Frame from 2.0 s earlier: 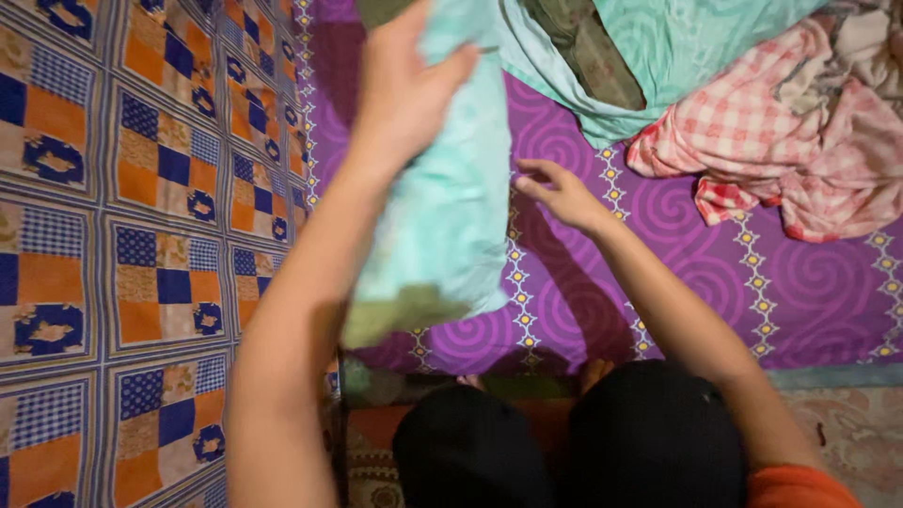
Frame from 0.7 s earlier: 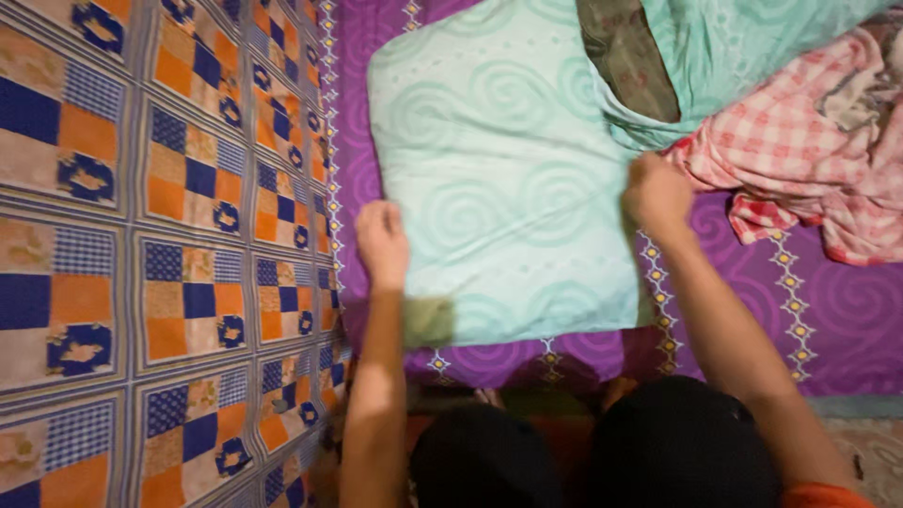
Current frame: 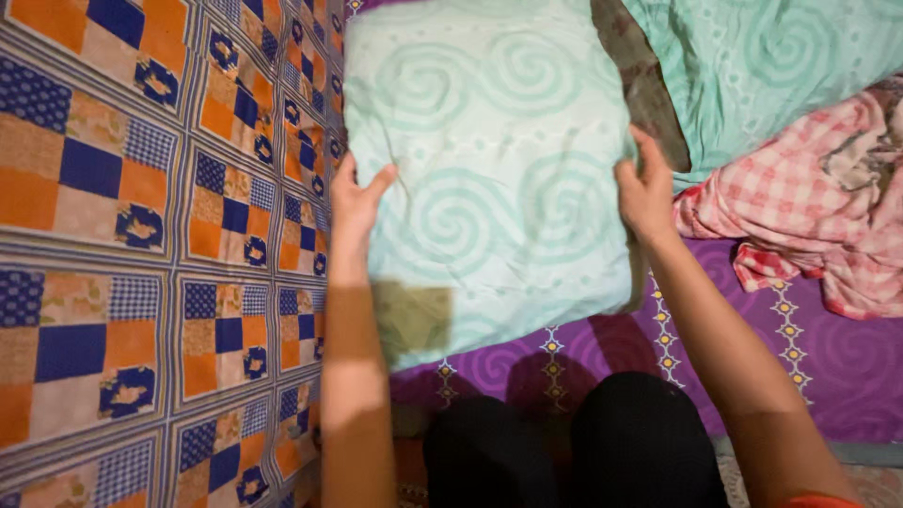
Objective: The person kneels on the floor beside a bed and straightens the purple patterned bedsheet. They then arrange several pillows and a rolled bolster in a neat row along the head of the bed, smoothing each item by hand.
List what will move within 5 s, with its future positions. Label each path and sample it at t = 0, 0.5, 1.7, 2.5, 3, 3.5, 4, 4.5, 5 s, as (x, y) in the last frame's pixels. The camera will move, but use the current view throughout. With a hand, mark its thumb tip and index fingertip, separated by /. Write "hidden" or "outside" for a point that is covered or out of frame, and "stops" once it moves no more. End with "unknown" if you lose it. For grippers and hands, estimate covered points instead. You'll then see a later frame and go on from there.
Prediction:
mint swirl-patterned pillow: (487, 169) (469, 178) (435, 178) stops
mint swirl-patterned pillow with open case: (762, 63) (762, 63) (760, 31) (819, 7) outside (827, 77) (847, 82) (860, 75) (860, 75)
left hand: (391, 172)/(367, 149) (504, 245)/(483, 200) (681, 174)/(658, 166) (798, 90)/(741, 91) outside/(884, 17) (841, 107)/(799, 87) (858, 67)/(801, 83) outside outside
right hand: (621, 165)/(627, 134) (539, 234)/(569, 185) (702, 149)/(744, 139) outside outside outside (866, 74)/(867, 35) (816, 13)/outside outside

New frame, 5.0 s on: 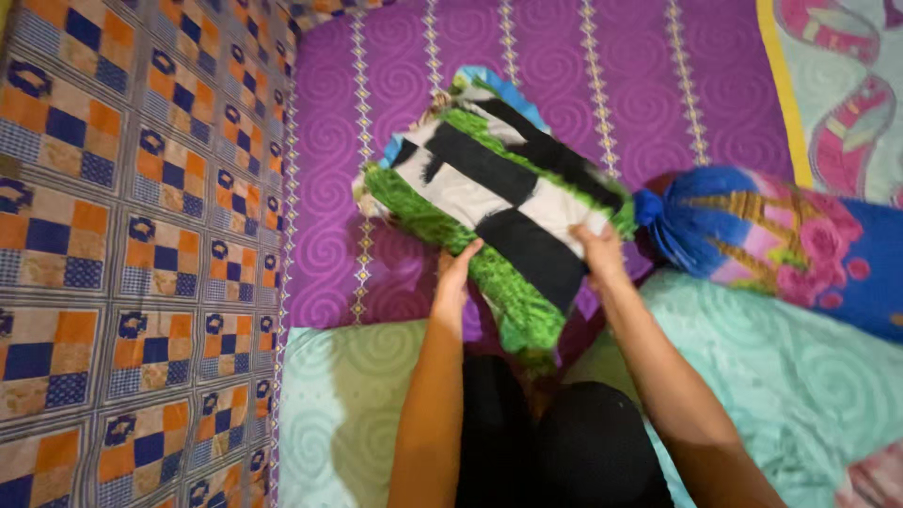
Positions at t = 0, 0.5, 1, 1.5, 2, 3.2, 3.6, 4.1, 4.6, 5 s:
green, black and white checkered pillow: (501, 205) (754, 158) (757, 189) stops
left hand: (480, 241)/(464, 232) (552, 197)/(540, 176) (499, 307)/(510, 284) (486, 207)/(489, 166) (490, 202)/(492, 158) (482, 56)/(474, 41) (486, 58)/(476, 36) (484, 11)/outside (488, 1)/(462, 17) (472, 3)/outside
right hand: (574, 228)/(581, 226) (866, 242)/outside (558, 305)/(545, 281) (581, 192)/(580, 168) (584, 208)/(587, 181) (541, 72)/(541, 51) (540, 28)/(547, 2) outside outside outside

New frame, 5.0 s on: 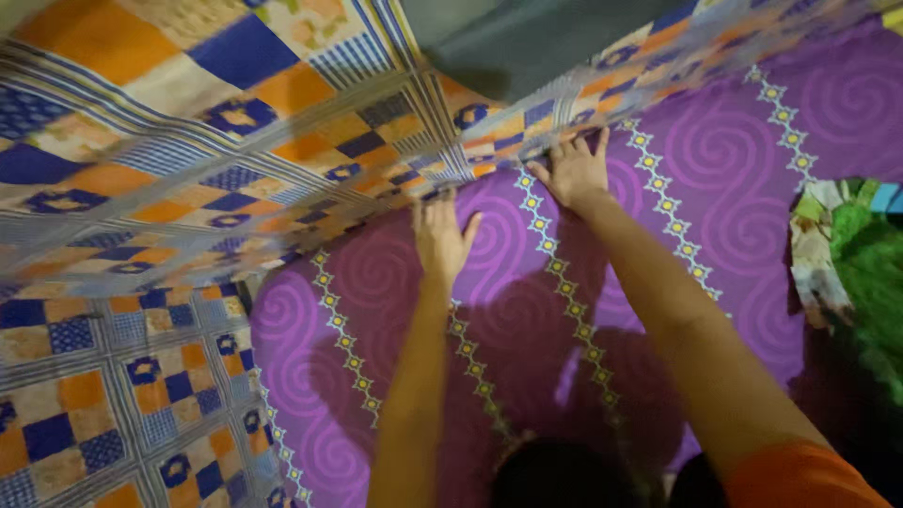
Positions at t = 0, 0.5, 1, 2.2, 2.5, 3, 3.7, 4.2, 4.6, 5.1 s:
green, black and white checkered pillow: (861, 289) (861, 289) (861, 289) (756, 198) (682, 239) (650, 267) (668, 272) (677, 279) (684, 276) (684, 276)
left hand: (482, 215)/(449, 187) (477, 226)/(453, 217) (633, 241)/(618, 172) (698, 274)/(681, 250) (625, 319)/(634, 313) (628, 356)/(602, 295) (704, 351)/(698, 289) (709, 319)/(724, 262) (701, 352)/(749, 287) (682, 346)/(736, 285)
right hand: (532, 168)/(553, 141) (673, 156)/(694, 129) (647, 144)/(670, 108) (862, 363)/outside (892, 353)/outside (769, 386)/(822, 342) (748, 351)/(782, 310) (734, 301)/(778, 256) (752, 307)/(781, 260) (767, 387)/(769, 322)

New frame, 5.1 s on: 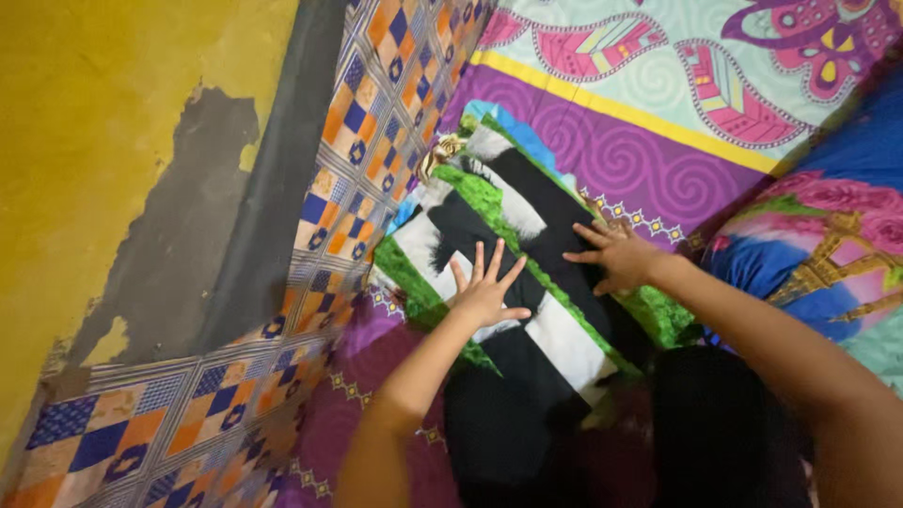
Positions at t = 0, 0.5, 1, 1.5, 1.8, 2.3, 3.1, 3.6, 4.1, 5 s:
mint swirl-patterned pillow with open case: (875, 353) (875, 353) (875, 353) (875, 353) (875, 353) (875, 353) (875, 353) (875, 353) (875, 353) outside
green, black and white checkered pillow: (515, 268) (515, 268) (517, 252) (568, 294) (564, 457) outside outside outside outside outside
left hand: (528, 317)/(524, 257) (547, 351)/(526, 302) (539, 399)/(481, 410) (589, 428)/(551, 413) outside outside outside outside (697, 441)/(681, 396) (843, 357)/(801, 330)
right hand: (597, 294)/(565, 257) (582, 294)/(557, 249) (581, 281)/(559, 237) (640, 282)/(624, 251) (629, 460)/(626, 428) (585, 497)/(572, 456) outside/(573, 478) (597, 475)/(563, 452) (692, 422)/(669, 393) outside

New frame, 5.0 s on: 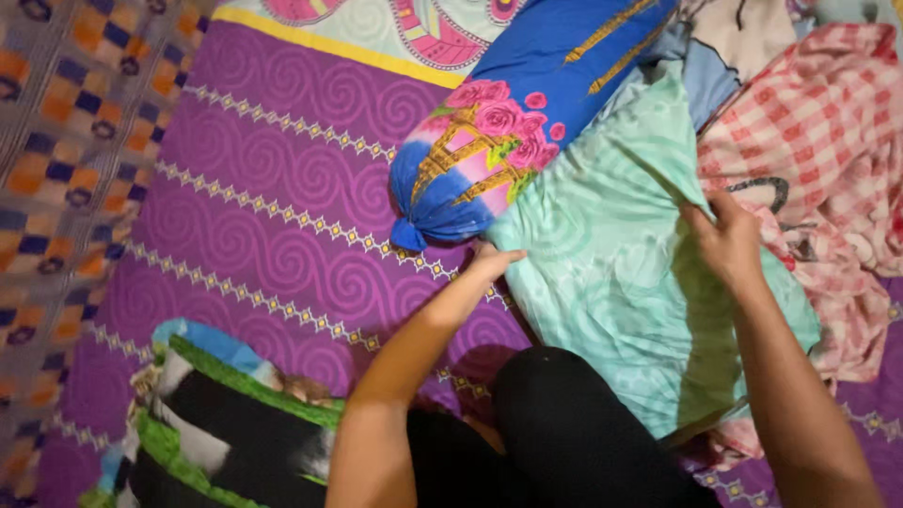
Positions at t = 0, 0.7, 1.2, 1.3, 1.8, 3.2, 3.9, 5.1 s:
mint swirl-patterned pillow with open case: (635, 261) (522, 173) (529, 160) (528, 165) (532, 174) (529, 170) (525, 167) (519, 167)
left hand: (534, 253)/(521, 239) (454, 252)/(428, 241) (492, 313)/(485, 296) (484, 312)/(474, 301) (541, 333)/(530, 316) (544, 338)/(534, 320) (519, 328)/(511, 333) (492, 290)/(470, 275)
right hand: (689, 211)/(698, 208) (658, 190)/(668, 166) (593, 298)/(575, 277) (592, 313)/(575, 284) (563, 296)/(569, 289) (594, 292)/(592, 280) (679, 240)/(674, 221) (638, 191)/(662, 171)

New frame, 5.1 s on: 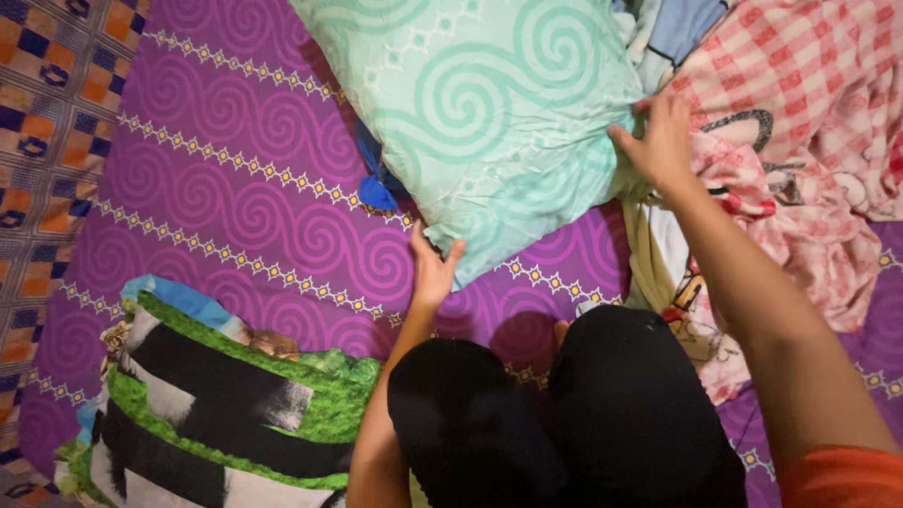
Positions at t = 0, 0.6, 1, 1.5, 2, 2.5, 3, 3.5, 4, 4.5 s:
mint swirl-patterned pillow with open case: (480, 99) (483, 96) (487, 111) (482, 93) (478, 94) (477, 94) (485, 100) (433, 128) (280, 246) (294, 253)
left hand: (458, 238)/(437, 223) (453, 235)/(444, 232) (469, 252)/(458, 240) (462, 268)/(463, 256) (465, 256)/(459, 246) (458, 256)/(462, 240) (453, 251)/(432, 240) (477, 267)/(439, 227) (430, 303)/(449, 292) (333, 372)/(310, 376)
right hand: (615, 133)/(642, 110) (483, 240)/(473, 202) (533, 299)/(517, 283) (475, 240)/(468, 228) (597, 172)/(590, 176) (626, 144)/(636, 146) (604, 156)/(634, 117) (468, 219)/(413, 178) (347, 313)/(322, 295) (443, 222)/(447, 214)

